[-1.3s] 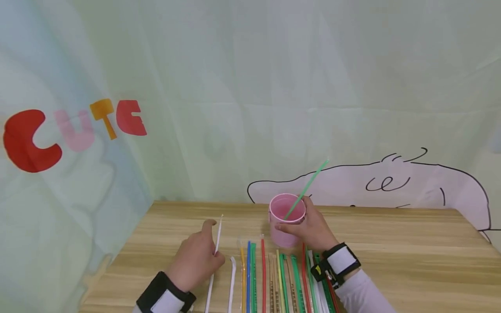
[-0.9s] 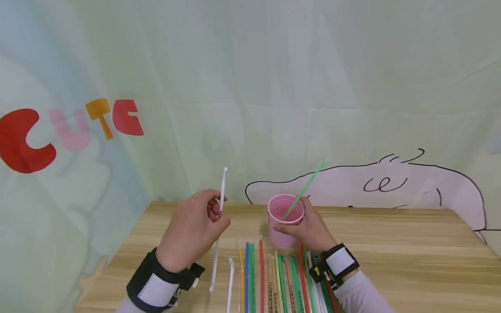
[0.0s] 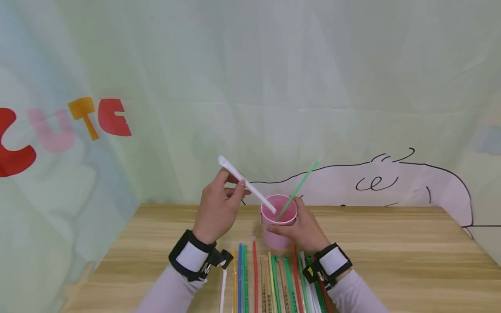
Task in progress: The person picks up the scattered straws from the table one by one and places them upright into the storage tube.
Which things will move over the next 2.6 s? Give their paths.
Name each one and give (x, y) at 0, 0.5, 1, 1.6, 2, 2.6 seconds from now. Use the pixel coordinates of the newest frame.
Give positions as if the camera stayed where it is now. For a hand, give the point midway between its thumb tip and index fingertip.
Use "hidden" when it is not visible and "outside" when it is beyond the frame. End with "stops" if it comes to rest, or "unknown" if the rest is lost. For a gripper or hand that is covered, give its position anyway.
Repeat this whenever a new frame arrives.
white wrapped straw: (247, 185) (260, 198) stops
left hand: (236, 181) (248, 195) (243, 203) (248, 220) (269, 218) (268, 214)

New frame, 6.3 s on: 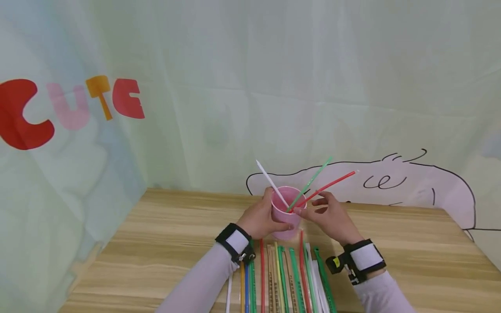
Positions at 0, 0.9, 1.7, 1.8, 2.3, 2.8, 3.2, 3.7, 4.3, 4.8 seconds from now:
white wrapped straw: (229, 292) (229, 292) (229, 292) (229, 292) (229, 292) (221, 290) (234, 238) (257, 174) (270, 192) (267, 192)
left hand: (276, 209) (275, 209) (270, 205) (264, 204) (225, 242) (220, 260) (227, 204) (240, 164) (255, 186) (258, 188)
right hand: (297, 201) (276, 203) (273, 205) stops

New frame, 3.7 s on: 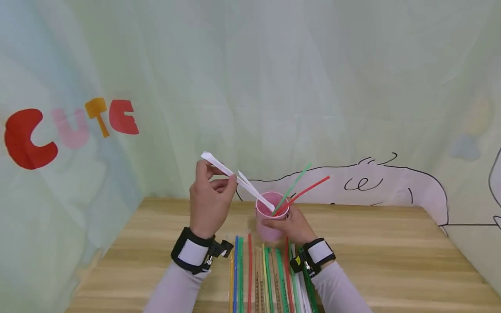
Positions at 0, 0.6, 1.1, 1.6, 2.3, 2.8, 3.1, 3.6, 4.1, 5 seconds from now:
white wrapped straw: (238, 181) (254, 196) stops
dark green wrapped straw: (311, 293) (311, 293) (311, 293) (311, 293) (311, 293) (311, 293) (311, 293) (311, 293) (308, 280) (332, 243)
left hand: (221, 172) (240, 191) (244, 193) (260, 205) (270, 207) (268, 208) stops
right hand: (257, 209) (257, 211) (257, 210) (259, 211) (262, 211) (261, 213) (275, 209) (295, 255) (299, 281) (324, 224)

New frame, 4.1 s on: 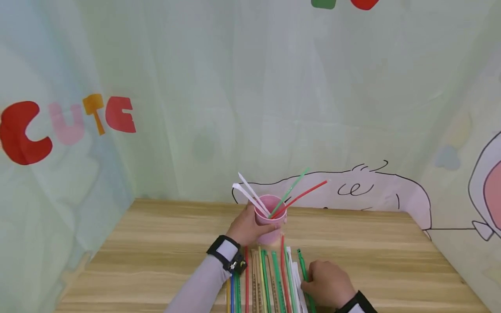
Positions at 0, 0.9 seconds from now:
dark green wrapped straw: (306, 281) (332, 244)
right hand: (296, 283) (322, 227)

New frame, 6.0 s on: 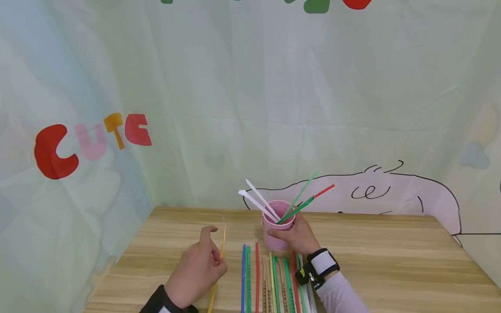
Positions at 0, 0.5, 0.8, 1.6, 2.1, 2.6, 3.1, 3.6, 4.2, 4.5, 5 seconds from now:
orange-yellow straw: (219, 268) (224, 211) (233, 194) (255, 203) stops
white wrapped straw: (312, 299) (312, 299) (312, 299) (312, 299) (312, 299) (312, 299) (312, 299) (312, 299) (312, 299) (313, 290) (335, 262)
left hand: (212, 243) (213, 200) (213, 183) (244, 198) (259, 209) (273, 215) stops
right hand: (264, 219) (263, 219) (263, 219) (265, 217) (266, 218) (267, 217) (265, 221) (283, 225) (304, 293) (304, 296) (323, 243)

